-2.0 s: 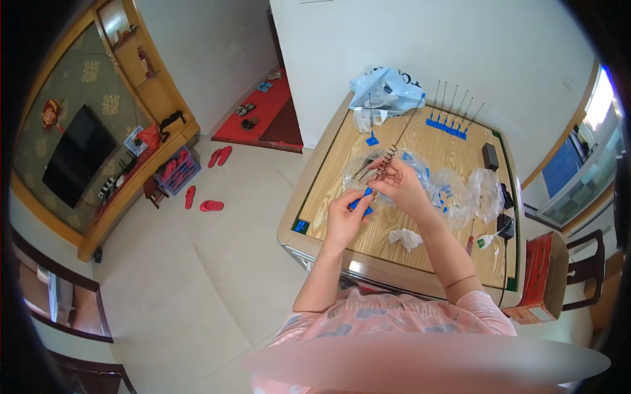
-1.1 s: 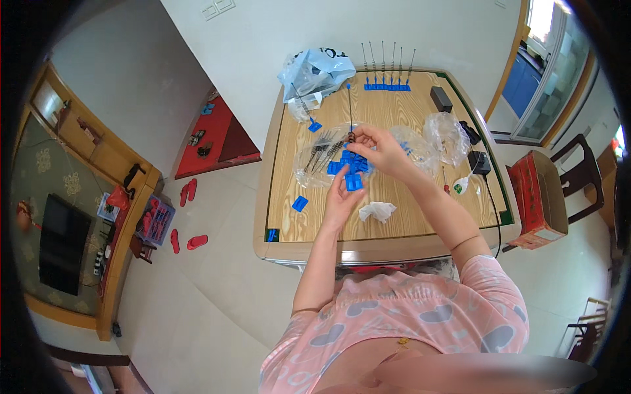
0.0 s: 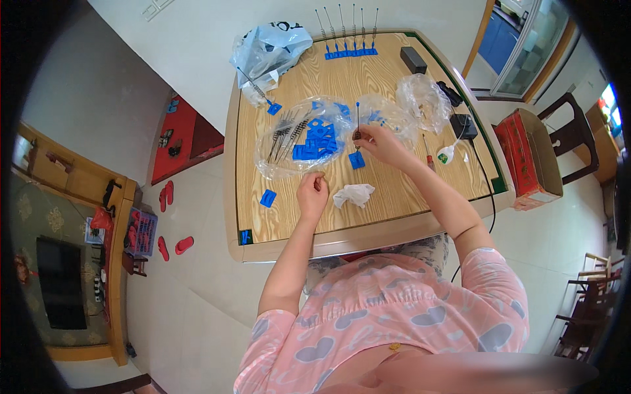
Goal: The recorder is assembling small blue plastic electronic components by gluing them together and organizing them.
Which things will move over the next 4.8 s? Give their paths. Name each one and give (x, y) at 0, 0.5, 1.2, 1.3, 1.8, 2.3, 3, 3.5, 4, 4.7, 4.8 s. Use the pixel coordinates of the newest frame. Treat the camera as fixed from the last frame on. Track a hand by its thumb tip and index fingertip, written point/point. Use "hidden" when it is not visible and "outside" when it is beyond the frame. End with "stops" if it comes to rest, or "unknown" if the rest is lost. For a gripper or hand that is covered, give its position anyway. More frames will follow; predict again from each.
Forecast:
spring antenna with blue base: (357, 136) (345, 148) (339, 149) (339, 150) (346, 155) (344, 157) (344, 155) (344, 154) (342, 51) (326, 52) (324, 52)
left hand: (322, 179)/(322, 175) (343, 187)/(334, 172) (347, 182)/(337, 169) (348, 182)/(340, 170) (348, 182)/(342, 167) (348, 183)/(342, 169) (348, 182)/(342, 168) (347, 181)/(343, 167) (343, 182)/(336, 171) stops
right hand: (358, 143)/(359, 137) (345, 156)/(342, 150) (342, 158)/(339, 153) (341, 159)/(339, 153) (347, 163)/(345, 156) (345, 154)/(343, 148) (349, 166)/(349, 158) (347, 165)/(350, 161) (339, 62)/(345, 62) (326, 60)/(330, 58) (325, 60)/(328, 56)

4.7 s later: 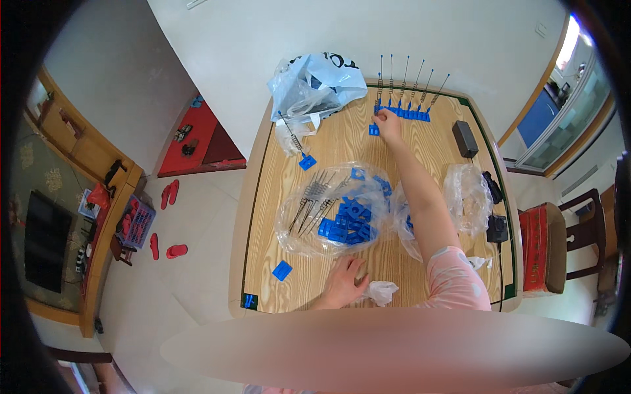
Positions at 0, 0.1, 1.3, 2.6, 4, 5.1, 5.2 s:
crumpled white tissue: (381, 292) (381, 292) (381, 292) (378, 298) (380, 293) (367, 290) (366, 289)
left hand: (366, 275)/(362, 260) (365, 276)/(361, 261) (365, 275)/(362, 272) (376, 292)/(373, 288) (376, 306)/(381, 290) (363, 304)/(369, 285) (363, 304)/(369, 285)
right hand: (375, 116)/(379, 113) (374, 115)/(378, 111) (402, 276)/(401, 270) (386, 280)/(387, 282) (395, 299)/(392, 286) (378, 278)/(375, 274) (378, 278)/(374, 272)

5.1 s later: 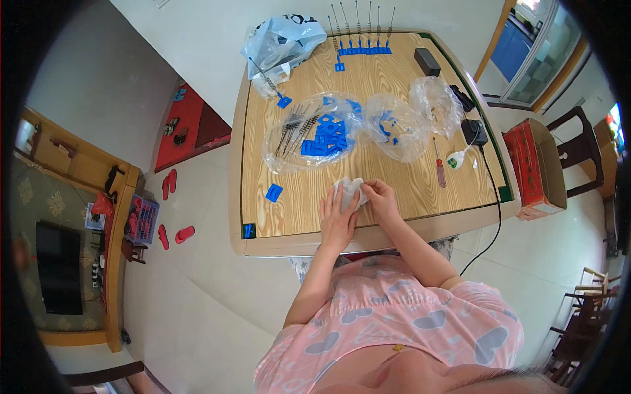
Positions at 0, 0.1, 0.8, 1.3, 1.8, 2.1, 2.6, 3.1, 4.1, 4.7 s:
crumpled white tissue: (352, 191) (351, 191) (343, 200) (330, 193) (322, 194) (319, 199) stops
left hand: (355, 214)/(355, 190) (355, 214)/(355, 190) (330, 208)/(325, 207) (335, 208)/(336, 195) (325, 207)/(321, 202) (317, 259)/(311, 252) (305, 325)/(300, 323) (308, 316)/(305, 317) (374, 197)/(369, 170) (328, 178)/(341, 170)
right hand: (363, 186)/(360, 183) (363, 186)/(360, 182) (361, 192)/(360, 189) (359, 195)/(354, 183) (351, 191)/(349, 183) (361, 187)/(360, 180) (360, 181)/(367, 179) (366, 175)/(377, 177) (358, 170)/(337, 165) (339, 192)/(328, 196)

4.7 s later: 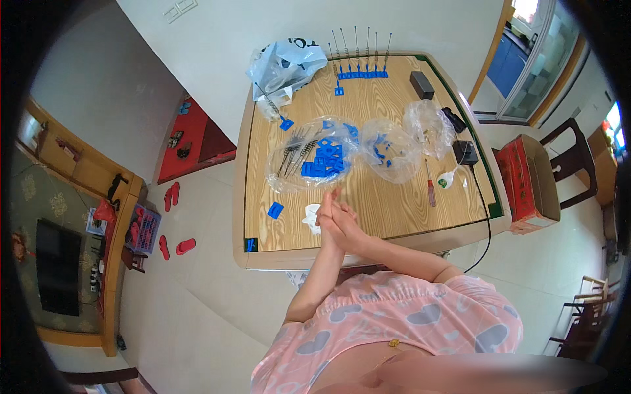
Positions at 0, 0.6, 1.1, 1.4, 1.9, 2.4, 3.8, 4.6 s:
blue plastic plate with round hole: hidden hidden hidden hidden (351, 191) (355, 195) (364, 203) (363, 207)
left hand: (327, 197)/(340, 190) (367, 213)/(368, 189) (334, 154)/(328, 144) (330, 152)/(325, 142) (340, 195)/(351, 192) (344, 199)/(355, 197) (359, 206)/(365, 206) (364, 205)/(364, 208)
right hand: (336, 210)/(327, 213) (366, 197)/(362, 195) (388, 194)/(388, 187) (385, 194)/(385, 188) (383, 196)/(381, 192) (382, 198)/(378, 196) (375, 212)/(371, 204) (364, 219)/(366, 202)

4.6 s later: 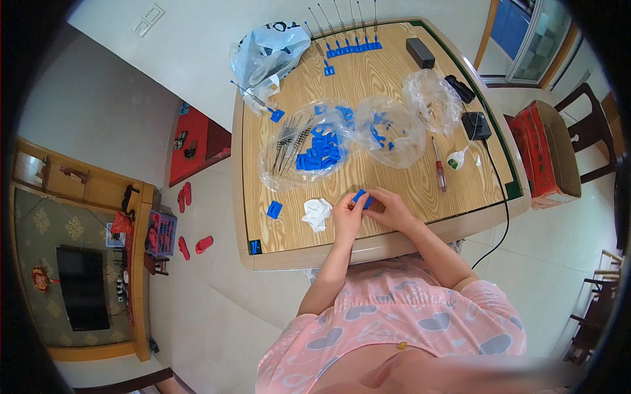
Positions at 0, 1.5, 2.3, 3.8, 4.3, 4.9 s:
crumpled white tissue: (317, 214) (317, 214) (317, 214) (343, 220) (397, 198) (315, 222)
blue plastic plate with round hole: (363, 199) (373, 183) (373, 184) (305, 212) (305, 214) (295, 219)
blue ribbed plastic base: hidden (305, 157) (340, 182) stops
left hand: (364, 196)/(365, 199) (306, 164)/(299, 156) (339, 187)/(333, 180) (294, 216)/(302, 213) (296, 216)/(301, 218) (284, 220)/(290, 217)
right hand: (365, 212)/(365, 193) (373, 195)/(377, 179) (373, 196)/(377, 178) (359, 234)/(348, 221) (403, 210)/(402, 201) (327, 232)/(322, 223)

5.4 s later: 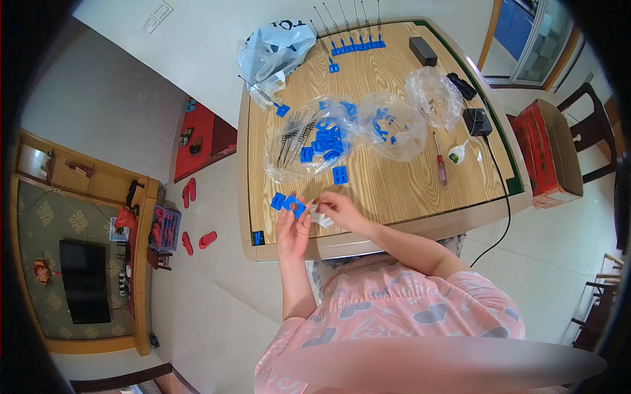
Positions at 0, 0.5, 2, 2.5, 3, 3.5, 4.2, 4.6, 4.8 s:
blue plastic plate with round hole: (294, 206) (299, 200) (351, 200) (326, 203) (307, 189) (317, 187) (321, 195) stops
white glue bottle with green label: (456, 154) (457, 153) (372, 188) (389, 185) (427, 168) (427, 169) (415, 170) stops
left hand: (287, 213)/(291, 198) (289, 208)/(300, 194) (341, 205)/(346, 201) (320, 208)/(327, 197) (298, 197)/(309, 181) (303, 193)/(321, 178) (305, 200)/(325, 185) stops
right hand: (320, 207)/(317, 204) (459, 157)/(470, 148) (357, 195)/(359, 195) (383, 194)/(387, 181) (423, 176)/(427, 166) (429, 176)/(428, 164) (421, 176)/(414, 168) stops

